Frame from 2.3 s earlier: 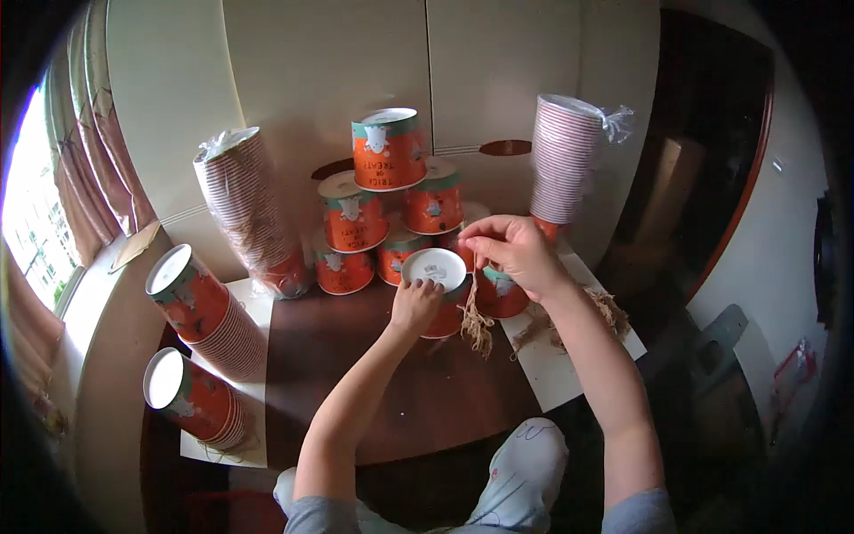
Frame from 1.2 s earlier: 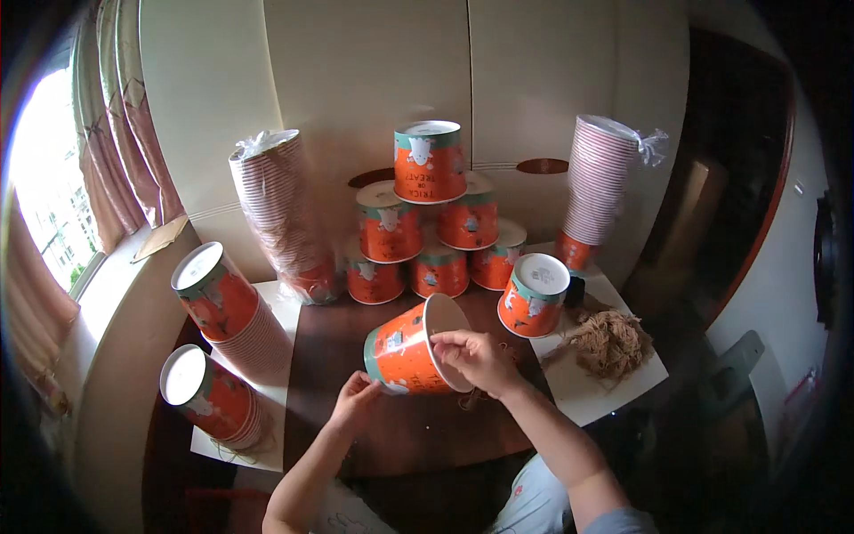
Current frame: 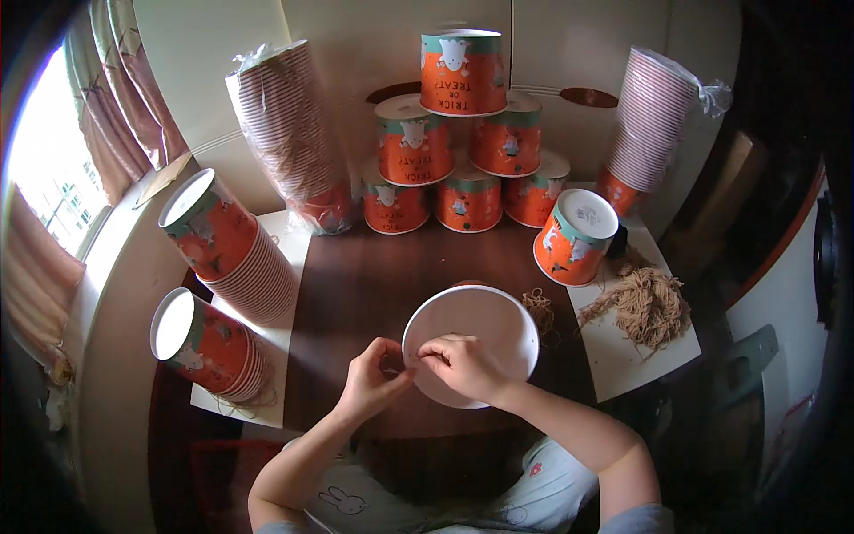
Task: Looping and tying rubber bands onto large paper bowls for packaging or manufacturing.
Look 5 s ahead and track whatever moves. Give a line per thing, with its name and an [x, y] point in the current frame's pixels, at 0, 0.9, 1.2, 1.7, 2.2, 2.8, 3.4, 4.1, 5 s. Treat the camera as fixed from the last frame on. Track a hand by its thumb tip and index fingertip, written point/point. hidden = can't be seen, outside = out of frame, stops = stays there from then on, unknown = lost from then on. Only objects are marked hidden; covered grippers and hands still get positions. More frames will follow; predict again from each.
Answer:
orange Halloween paper bucket: [471, 344] [471, 345] [472, 347] [470, 340] [435, 356] stops
piece of jute twine: [412, 363] [412, 360] [412, 360] [411, 354] [421, 347] [457, 315] [385, 336] [412, 349] [405, 358]
left hand: [411, 369]/[402, 353] [414, 368]/[403, 351] [413, 367]/[404, 349] [406, 363]/[408, 351] [398, 349]/[400, 346] [339, 321]/[342, 318] [346, 311]/[347, 316] [407, 347]/[409, 346] [388, 335]/[393, 340]
right hand: [427, 356]/[424, 353] [421, 352]/[424, 350] [420, 353]/[423, 349] [420, 353]/[421, 350] [432, 352]/[432, 337] [576, 295]/[583, 275] [421, 343]/[419, 329] [412, 330]/[410, 329] [417, 341]/[423, 338]

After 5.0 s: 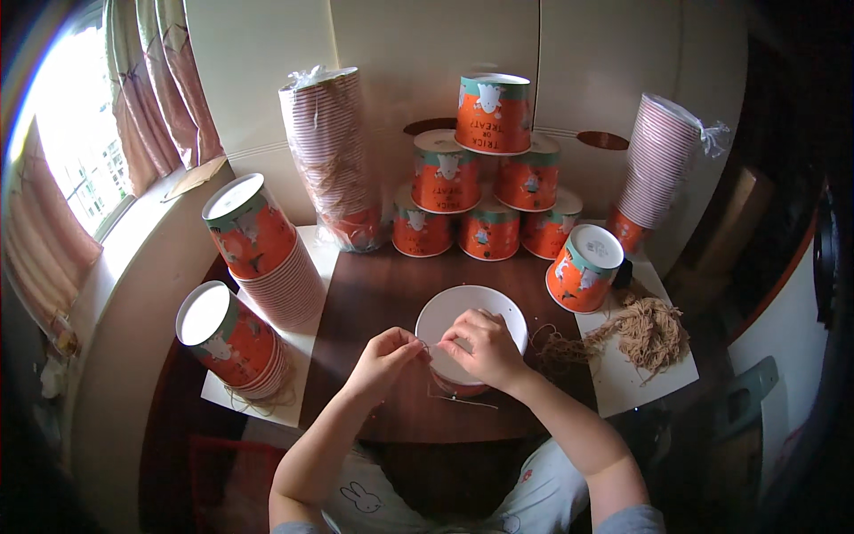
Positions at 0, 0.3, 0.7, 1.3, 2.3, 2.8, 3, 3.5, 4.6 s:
left hand: [417, 341]/[420, 346] [417, 344]/[416, 346] [418, 357]/[413, 347] [416, 361]/[413, 354] [410, 359]/[412, 351] [421, 357]/[424, 343] [421, 357]/[425, 344] [420, 354]/[421, 354] [411, 351]/[421, 353]
right hand: [443, 347]/[449, 345] [427, 375]/[434, 372] [425, 358]/[426, 336] [428, 348]/[436, 335] [428, 347]/[436, 337] [430, 347]/[435, 337] [429, 344]/[436, 335] [431, 346]/[438, 338] [427, 353]/[428, 349]

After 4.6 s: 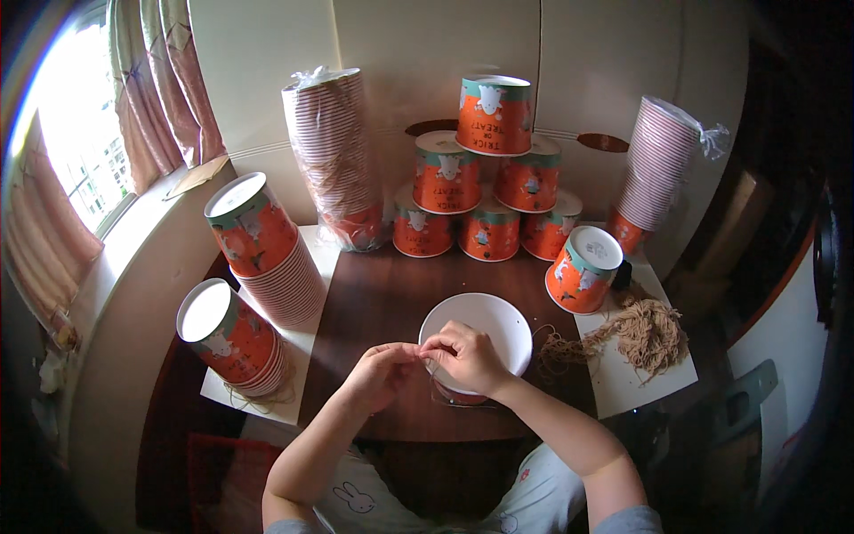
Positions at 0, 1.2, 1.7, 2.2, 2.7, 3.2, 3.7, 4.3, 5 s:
piece of jute twine: [428, 370] [433, 366] [433, 371] [433, 351] [461, 349] [546, 352] [482, 368] [429, 371] [426, 344]
left hand: [411, 349]/[420, 352] [419, 354]/[423, 354] [416, 362]/[417, 344] [418, 368]/[417, 361] [417, 389]/[428, 380] [498, 438]/[511, 404] [474, 395]/[475, 392] [405, 340]/[400, 349] [408, 352]/[417, 346]
right hand: [427, 351]/[428, 348] [440, 349]/[440, 349] [433, 348]/[432, 347] [440, 335]/[438, 319] [498, 309]/[486, 296] [610, 272]/[597, 256] [519, 307]/[506, 294] [412, 343]/[413, 317] [432, 338]/[437, 337]

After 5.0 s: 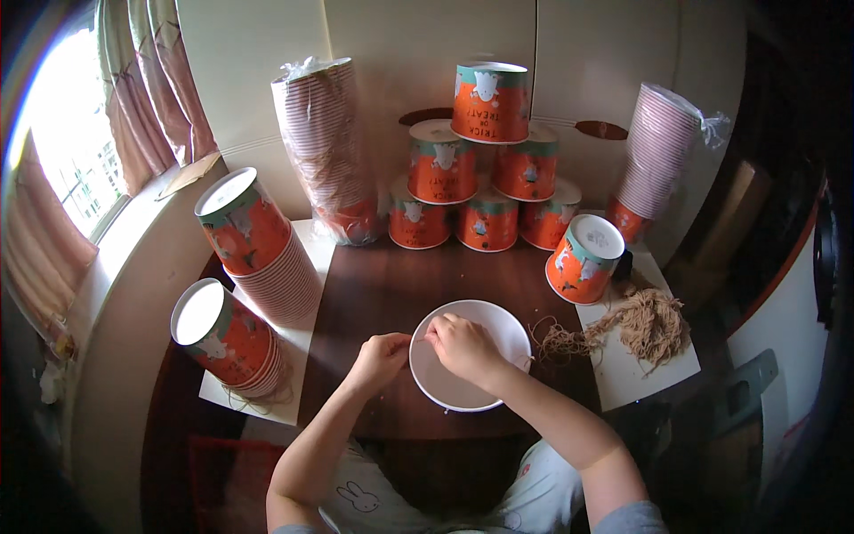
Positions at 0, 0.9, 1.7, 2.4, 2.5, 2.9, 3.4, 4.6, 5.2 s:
orange Halloween paper bucket: [470, 355] [470, 356] [479, 376] stops
piece of jute twine: [424, 339] [422, 341] [425, 361] [429, 358] [426, 355] [437, 362] [421, 362] [424, 366] [419, 369]
left hand: [406, 348]/[415, 341] [405, 345]/[412, 337] [418, 350]/[422, 344] [419, 353]/[423, 356] [415, 348]/[418, 352] [414, 365]/[414, 361] [407, 358]/[404, 352] [415, 367]/[414, 362] [407, 361]/[416, 365]
right hand: [430, 333]/[436, 332] [430, 333]/[437, 335] [426, 344]/[424, 337] [436, 359]/[437, 354] [438, 356]/[441, 354] [418, 378]/[420, 368] [422, 364]/[424, 350] [425, 360]/[431, 344] [417, 369]/[418, 362]

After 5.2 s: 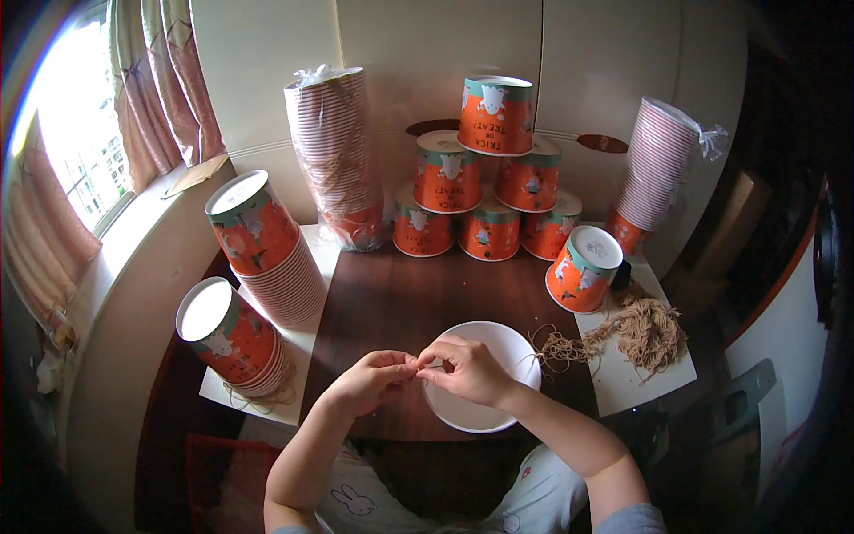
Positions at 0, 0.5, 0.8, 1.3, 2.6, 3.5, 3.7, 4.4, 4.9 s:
piece of jute twine: [423, 370] [426, 370] [426, 367] [422, 364] [425, 366] [431, 363] [433, 369] [445, 370] [425, 398]
left hand: [412, 362]/[420, 366] [415, 369]/[420, 370] [412, 361]/[413, 365] [400, 355]/[401, 353] [421, 367]/[421, 355] [414, 388]/[417, 381] [414, 389]/[418, 383] [416, 389]/[425, 383] [428, 369]/[418, 364]
right hand: [422, 370]/[423, 363] [428, 358]/[429, 355] [428, 359]/[428, 359] [428, 364]/[428, 366] [427, 360]/[430, 355] [439, 337]/[453, 339] [445, 342]/[457, 343] [456, 344]/[471, 335] [434, 387]/[446, 375]

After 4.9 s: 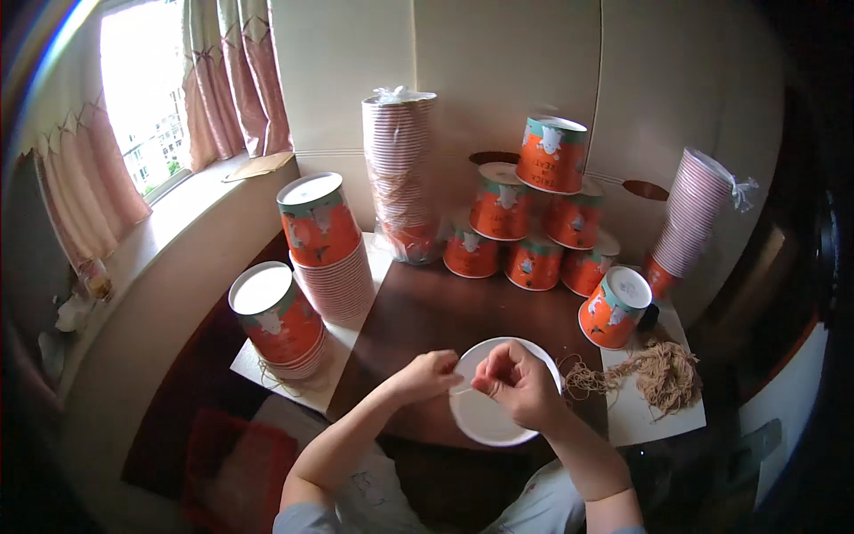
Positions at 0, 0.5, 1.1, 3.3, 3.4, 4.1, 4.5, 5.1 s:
orange Halloween paper bucket: [504, 391] [237, 221] [274, 300] [289, 301] stops
orange Halloween paper bucket: [551, 155] [551, 155] [551, 155] [522, 371] [524, 372] [516, 365] [489, 395] [497, 407]
left hand: [463, 375]/[454, 370] [221, 290]/[215, 291] [247, 337]/[245, 332] [462, 356]/[471, 353] [463, 360]/[469, 354] [462, 367]/[460, 344] [460, 355]/[456, 349] [474, 382]/[480, 373]
right hand: [473, 382]/[485, 373] [300, 405]/[290, 393] [309, 422]/[300, 408] [584, 361]/[569, 334] [585, 365]/[573, 331] [571, 371]/[573, 334] [539, 390]/[537, 359] [520, 389]/[513, 375]

